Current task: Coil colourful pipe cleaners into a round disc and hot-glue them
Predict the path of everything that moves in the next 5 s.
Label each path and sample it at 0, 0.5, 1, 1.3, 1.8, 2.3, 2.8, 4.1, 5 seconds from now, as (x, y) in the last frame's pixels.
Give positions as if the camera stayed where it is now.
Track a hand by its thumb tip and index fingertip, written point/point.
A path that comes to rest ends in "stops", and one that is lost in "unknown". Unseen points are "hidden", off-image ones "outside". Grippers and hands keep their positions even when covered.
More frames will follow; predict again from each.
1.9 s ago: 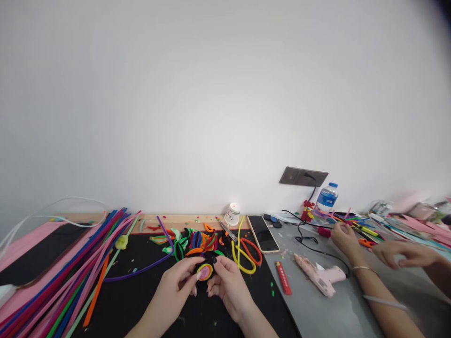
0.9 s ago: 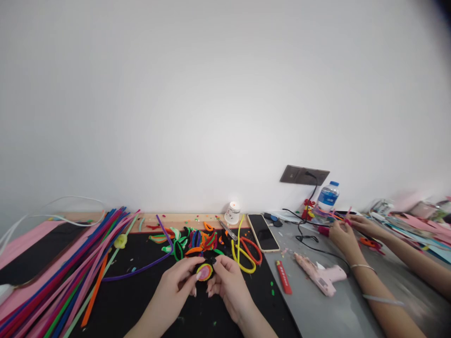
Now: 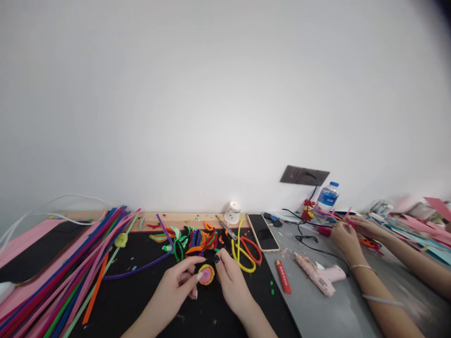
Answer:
right hand: (217, 258)/(215, 269) (216, 262)/(217, 272) (216, 264)/(216, 276) (219, 256)/(217, 266) (210, 267)/(209, 265) (208, 263)/(211, 267) (208, 268)/(206, 265) stops

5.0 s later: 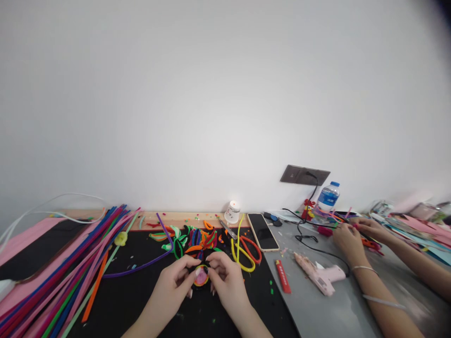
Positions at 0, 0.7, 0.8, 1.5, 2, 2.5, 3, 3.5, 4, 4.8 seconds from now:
pink hot glue gun: (319, 275) (319, 275) (319, 275) (315, 270) (313, 267) (252, 257) (236, 264) stops
left hand: (201, 269)/(202, 268) (200, 268)/(201, 264) (199, 265)/(199, 260) (198, 266)/(198, 260) (198, 266)/(198, 259) (199, 265)/(200, 261) stops
right hand: (207, 268)/(206, 263) (212, 266)/(209, 258) (226, 257)/(221, 249) unknown

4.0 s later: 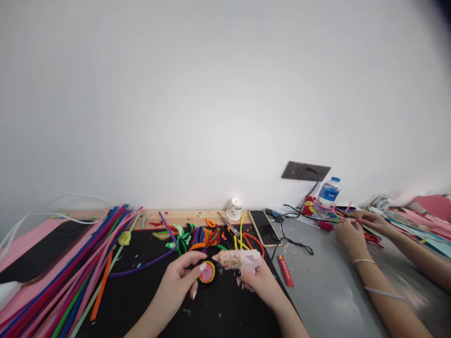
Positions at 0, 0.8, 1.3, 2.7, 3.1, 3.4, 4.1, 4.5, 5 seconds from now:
pink hot glue gun: (240, 259) (241, 260) (260, 257) (307, 261) (312, 265) stops
left hand: (206, 262)/(205, 260) (205, 264)/(206, 261) (204, 264)/(205, 260) (203, 264)/(205, 259) (203, 263)/(204, 258) (201, 261)/(203, 254) (197, 266)/(205, 261) (198, 269)/(205, 260) (199, 272)/(207, 263)
right hand: (235, 270)/(234, 263) (237, 272)/(236, 267) (261, 269)/(256, 265) (328, 277)/(312, 259) (240, 270)/(232, 264) (205, 259)/(210, 268) (213, 266)/(208, 270) (215, 269)/(210, 277) (216, 271)/(209, 277)

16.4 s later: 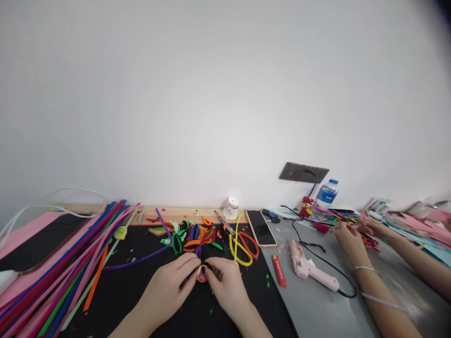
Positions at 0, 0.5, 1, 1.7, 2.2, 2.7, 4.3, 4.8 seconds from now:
coiled multicolour pipe cleaner disc: (202, 274) (202, 274) (202, 274) (201, 272) (211, 259) (199, 276) (196, 279) (196, 279)
short light green pipe cleaner: (141, 216) (141, 216) (141, 216) (141, 216) (141, 216) (141, 216) hidden (198, 250)
left hand: (195, 270)/(204, 265) (194, 271)/(203, 265) (194, 271)/(203, 266) (190, 265)/(199, 251) (186, 250)/(182, 266) (190, 254)/(182, 274) unknown
right hand: (209, 271)/(204, 279) (209, 271)/(204, 279) (208, 270)/(203, 279) (208, 269)/(202, 272) (213, 253)/(212, 258) (203, 270)/(211, 264) (215, 257)/(216, 274) (209, 259)/(210, 256)

